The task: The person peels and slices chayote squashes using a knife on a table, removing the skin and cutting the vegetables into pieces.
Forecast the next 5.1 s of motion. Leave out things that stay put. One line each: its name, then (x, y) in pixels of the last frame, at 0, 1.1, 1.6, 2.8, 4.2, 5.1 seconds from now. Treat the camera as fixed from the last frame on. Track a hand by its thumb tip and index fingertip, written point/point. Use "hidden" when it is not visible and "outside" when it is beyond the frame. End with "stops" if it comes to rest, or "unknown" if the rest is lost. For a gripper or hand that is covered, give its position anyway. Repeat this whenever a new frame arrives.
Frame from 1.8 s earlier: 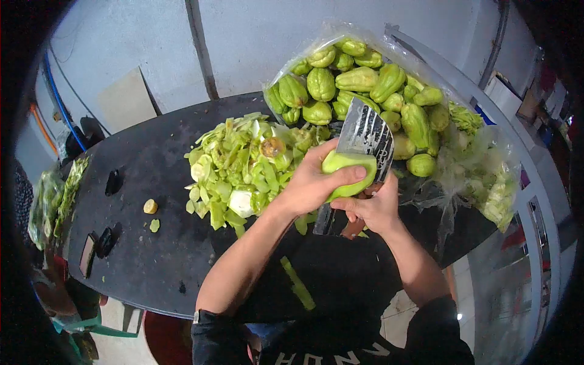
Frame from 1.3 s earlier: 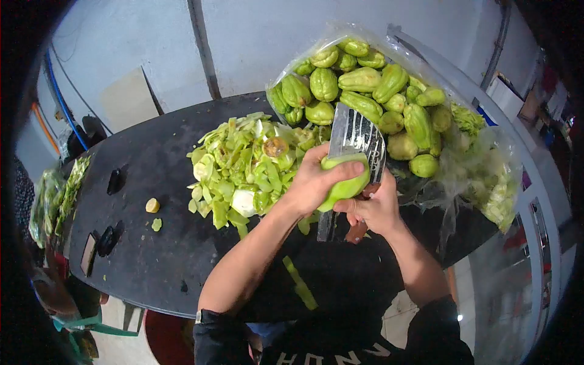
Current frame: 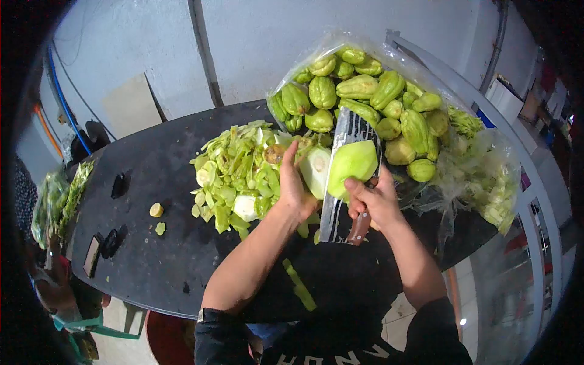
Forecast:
cleaver with wooden handle: (345, 182) (352, 169) (349, 170) (348, 172) (355, 171) (313, 196)
peeled chayote half: (316, 171) (302, 147) (308, 153) (296, 150) (324, 165) (279, 145)
peeled chayote half: (353, 167) (341, 183) stops
left hand: (298, 139)/(332, 146) (278, 132)/(300, 130) (287, 129)/(313, 126) (268, 122)/(305, 113) (309, 130)/(333, 120) (236, 132)/(267, 116)
right hand: (345, 182)/(352, 166) (361, 165)/(361, 178) (357, 170)/(356, 178) (356, 183)/(359, 190) (356, 182)/(362, 196) (335, 225)/(337, 212)

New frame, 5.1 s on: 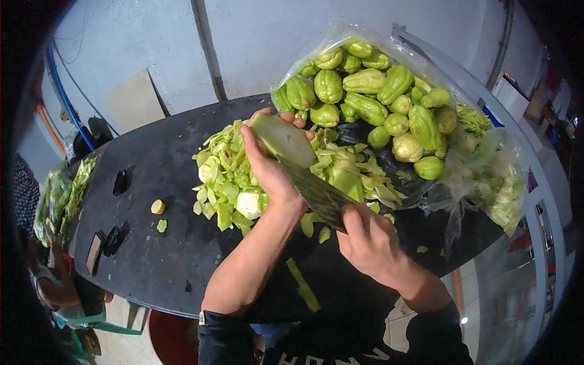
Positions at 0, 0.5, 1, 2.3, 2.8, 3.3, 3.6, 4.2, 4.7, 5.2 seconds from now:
cleaver with wooden handle: (319, 194) (323, 188) (328, 176) (339, 166) (349, 169) (354, 168) (359, 168) (368, 163) (364, 166) (373, 161)
peeled chayote half: (284, 141) (301, 145) (322, 152) (321, 150) (321, 153) (323, 155) (324, 156) (315, 155) (315, 160) (313, 168)
left hand: (237, 127)/(270, 110) (253, 133)/(294, 117) (283, 134)/(318, 120) (301, 124)/(326, 120) (304, 120)/(333, 120) (310, 118)/(336, 122) (315, 118)/(341, 125) (299, 123)/(331, 127) (305, 121)/(336, 134) (313, 127)/(341, 145)
right hand: (342, 225)/(344, 212) (342, 220)/(347, 212) (342, 214)/(351, 208) (348, 201)/(354, 199) (354, 195)/(360, 187) (358, 192)/(357, 176) (363, 190)/(363, 184) (372, 178)/(373, 166) (370, 180)/(368, 166) (376, 173)/(375, 166)

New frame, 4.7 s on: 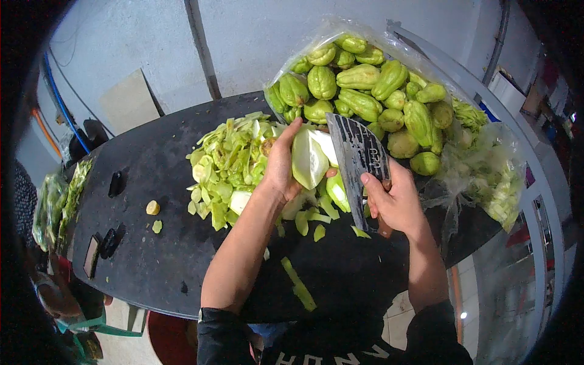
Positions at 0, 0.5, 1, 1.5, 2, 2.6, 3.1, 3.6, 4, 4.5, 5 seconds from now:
cleaver with wooden handle: (359, 162) (368, 158) (367, 159) (353, 170) (361, 166) (359, 167) (365, 164) (358, 169) (369, 163) (394, 148) (390, 150)
peeled chayote half: (308, 158) (306, 166) (298, 153) (303, 158) (302, 157) (239, 176) (161, 210) (226, 333) hidden hidden hidden
peeled chayote half: (338, 191) (338, 191) (338, 191) (338, 191) (338, 191) (338, 191) (338, 191) (338, 191) (338, 191) (353, 181) (357, 195)
left hand: (297, 118)/(329, 131) (305, 124)/(334, 141) (288, 116)/(316, 122) (299, 120)/(319, 130) (297, 118)/(319, 121) (224, 145)/(248, 149) (159, 229)/(165, 212) (246, 338)/(239, 330) (235, 340)/(237, 331) (343, 206)/(358, 176) (345, 218)/(357, 181)
right hand: (365, 177)/(362, 163) (371, 169)/(370, 163) (371, 170)/(370, 163) (361, 179)/(360, 177) (366, 174)/(364, 166) (365, 175)/(366, 172) (370, 174)/(370, 170) (363, 175)/(365, 175) (374, 170)/(376, 172) (399, 158)/(400, 159) (396, 160)/(397, 158)

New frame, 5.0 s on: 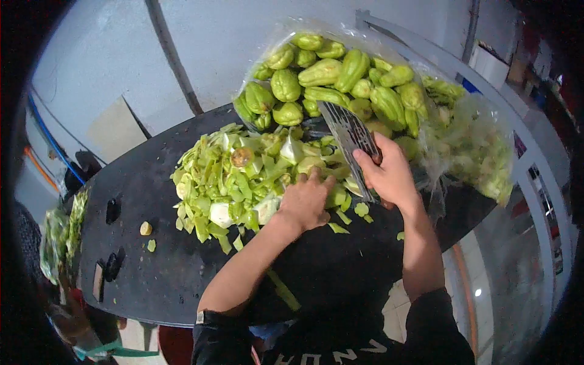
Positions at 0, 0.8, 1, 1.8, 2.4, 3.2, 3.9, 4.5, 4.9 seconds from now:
cleaver with wooden handle: (350, 142) (336, 150) (330, 155) (282, 210) (279, 213) (285, 203) (311, 170) (249, 243) (250, 238)
peeled chayote half: (328, 192) (305, 170) (272, 160) (232, 191) (218, 201) (258, 212) (229, 199) (211, 207) (224, 207)
left hand: (320, 216)/(328, 178) (299, 188)/(293, 166) (258, 150)/(270, 148) (203, 181)/(228, 166) (187, 189)/(212, 170) (228, 196)/(258, 183) (194, 191)/(224, 169) (175, 214)/(190, 184) (189, 218)/(207, 185)
right hand: (358, 151)/(360, 149) (340, 163)/(346, 164) (336, 167)/(339, 167) (294, 211)/(298, 215) (286, 214)/(301, 226) (288, 208)/(300, 215) (313, 196)/(322, 206) (281, 260)/(275, 248) (283, 257)/(277, 244)

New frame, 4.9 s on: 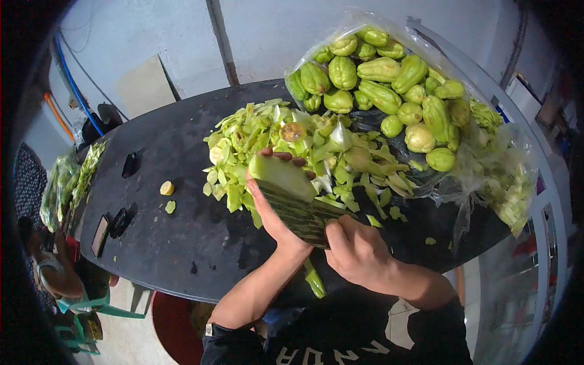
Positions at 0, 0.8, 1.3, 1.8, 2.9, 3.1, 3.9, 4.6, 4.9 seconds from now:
cleaver with wooden handle: (301, 215) (299, 206) (351, 174) (375, 159) (340, 185) (339, 183) (344, 186) (401, 157) (432, 127)
peeled chayote half: (282, 178) (296, 178) (311, 179) (301, 184) (175, 319) hidden hidden hidden hidden
left hand: (243, 182)/(268, 151) (264, 175)/(286, 153) (283, 165)/(302, 151) (281, 161)/(305, 156) (177, 323)/(167, 300) (224, 319)/(220, 308) (239, 316)/(234, 301) (349, 219)/(361, 201) (396, 199)/(403, 183)
right hand: (331, 240)/(330, 226) (327, 239)/(328, 226) (362, 195)/(367, 189) (378, 177)/(382, 174) (349, 214)/(359, 191) (347, 211)/(357, 192) (358, 215)/(365, 197) (398, 174)/(403, 164) (439, 154)/(448, 144)

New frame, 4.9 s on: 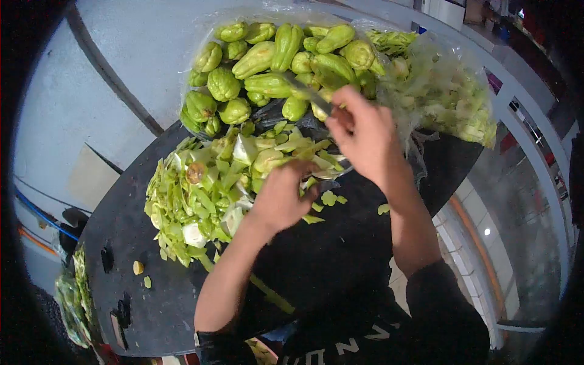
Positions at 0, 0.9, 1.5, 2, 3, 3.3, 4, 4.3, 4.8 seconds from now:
cleaver with wooden handle: (310, 96) (354, 63) (222, 196) (240, 200) (266, 204) stops
unpeeled chayote with brown blemishes: (306, 84) (296, 89) (197, 239) (202, 243) (217, 237) stops
left hand: (313, 191)/(314, 169) (304, 101)/(277, 84) (194, 253)/(195, 223) (194, 250)/(195, 228) (226, 255)/(210, 235) stops
right hand: (333, 120)/(338, 103) (353, 93)/(368, 89) (249, 211)/(252, 200) (262, 217)/(264, 204) outside outside outside outside outside

